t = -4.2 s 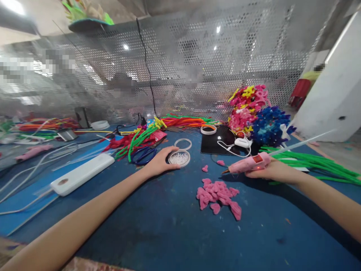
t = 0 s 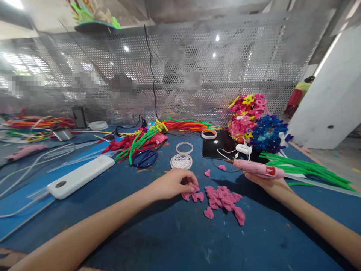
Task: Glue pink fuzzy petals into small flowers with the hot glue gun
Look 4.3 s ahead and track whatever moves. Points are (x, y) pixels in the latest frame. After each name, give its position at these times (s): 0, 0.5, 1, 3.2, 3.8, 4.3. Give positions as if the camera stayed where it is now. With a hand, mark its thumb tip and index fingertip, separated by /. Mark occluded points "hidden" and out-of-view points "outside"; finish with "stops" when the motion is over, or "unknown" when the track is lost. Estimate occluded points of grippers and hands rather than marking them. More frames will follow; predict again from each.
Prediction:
pink hot glue gun: (258, 169) (259, 170) (265, 163) (260, 173) (253, 178) (260, 169)
pink fuzzy petal: (195, 188) (202, 174) (203, 169) (201, 174) (202, 175) (202, 158)
left hand: (198, 191)/(198, 190) (204, 176)/(200, 176) (204, 169)/(199, 168) (202, 175)/(198, 170) (205, 178)/(196, 172) (204, 159)/(200, 155)
right hand: (244, 174)/(239, 168) (245, 175)/(238, 170) (249, 167)/(249, 174) (243, 177)/(233, 168) (239, 185)/(228, 177) (242, 173)/(240, 171)

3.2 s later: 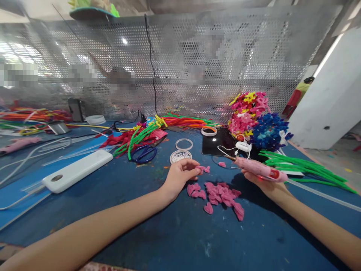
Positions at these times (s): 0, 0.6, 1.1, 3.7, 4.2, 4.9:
pink hot glue gun: (260, 169) (253, 175) (260, 165) (258, 167) (251, 174) (249, 177)
pink fuzzy petal: (201, 169) (202, 171) (202, 154) (199, 163) (204, 172) (208, 173)
left hand: (202, 170)/(198, 165) (205, 174)/(196, 168) (205, 155)/(200, 151) (201, 162)/(192, 156) (206, 175)/(196, 164) (210, 177)/(200, 166)
right hand: (243, 173)/(233, 165) (239, 181)/(228, 173) (242, 170)/(240, 168) (240, 174)/(232, 166) (238, 179)/(228, 173) (237, 182)/(232, 178)

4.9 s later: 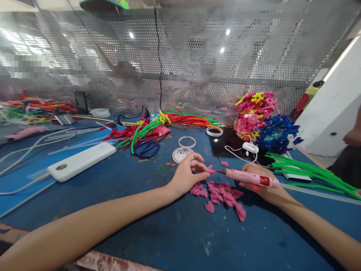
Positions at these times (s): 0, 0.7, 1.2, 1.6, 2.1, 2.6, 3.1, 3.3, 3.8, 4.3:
right hand: (239, 182)/(234, 178) (239, 183)/(227, 176) (239, 182)/(231, 176) (239, 181)/(234, 178) (240, 181)/(232, 178) (239, 180)/(233, 178) (238, 180)/(237, 180) (239, 180)/(236, 180) unknown

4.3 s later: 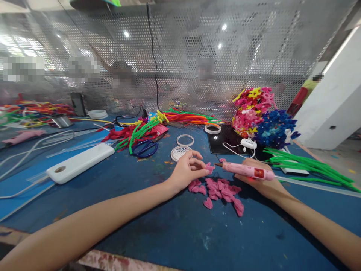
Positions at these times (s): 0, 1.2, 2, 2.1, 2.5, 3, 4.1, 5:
pink hot glue gun: (248, 172) (249, 175) (248, 177) (249, 177) (251, 177) (250, 177) (216, 149) (217, 149)
pink fuzzy petal: (209, 169) (212, 173) (209, 165) (209, 167) (212, 173) (207, 163) (185, 170) (191, 173)
left hand: (212, 172)/(200, 161) (214, 177)/(205, 162) (212, 168)/(201, 155) (212, 171)/(202, 156) (214, 176)/(206, 161) (209, 166)/(200, 154) (186, 171)/(180, 162) (191, 174)/(185, 165)
right hand: (236, 174)/(233, 172) (237, 177)/(236, 177) (235, 177)/(235, 176) (236, 178)/(236, 176) (237, 178)/(237, 176) (236, 178)/(236, 177) (214, 160)/(217, 153) (212, 202)/(210, 204)

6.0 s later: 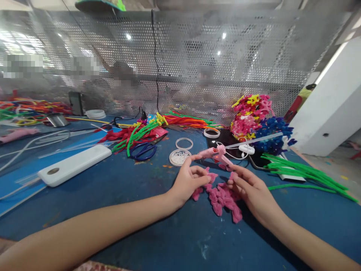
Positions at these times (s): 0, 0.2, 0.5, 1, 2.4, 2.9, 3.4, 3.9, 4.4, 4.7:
pink fuzzy petal: (212, 177) (221, 178) (221, 179) (224, 182) stops
left hand: (212, 179)/(201, 159) (222, 179)/(209, 163) (222, 180)/(209, 166) (226, 184)/(210, 166) (227, 185)/(211, 168) stops
right hand: (232, 175)/(230, 168) (234, 175)/(231, 170) (232, 178)/(234, 173) (230, 179)/(231, 178) (230, 180)/(230, 180) (230, 181)/(230, 180) (230, 180)/(230, 179) (229, 180)/(231, 182) stops

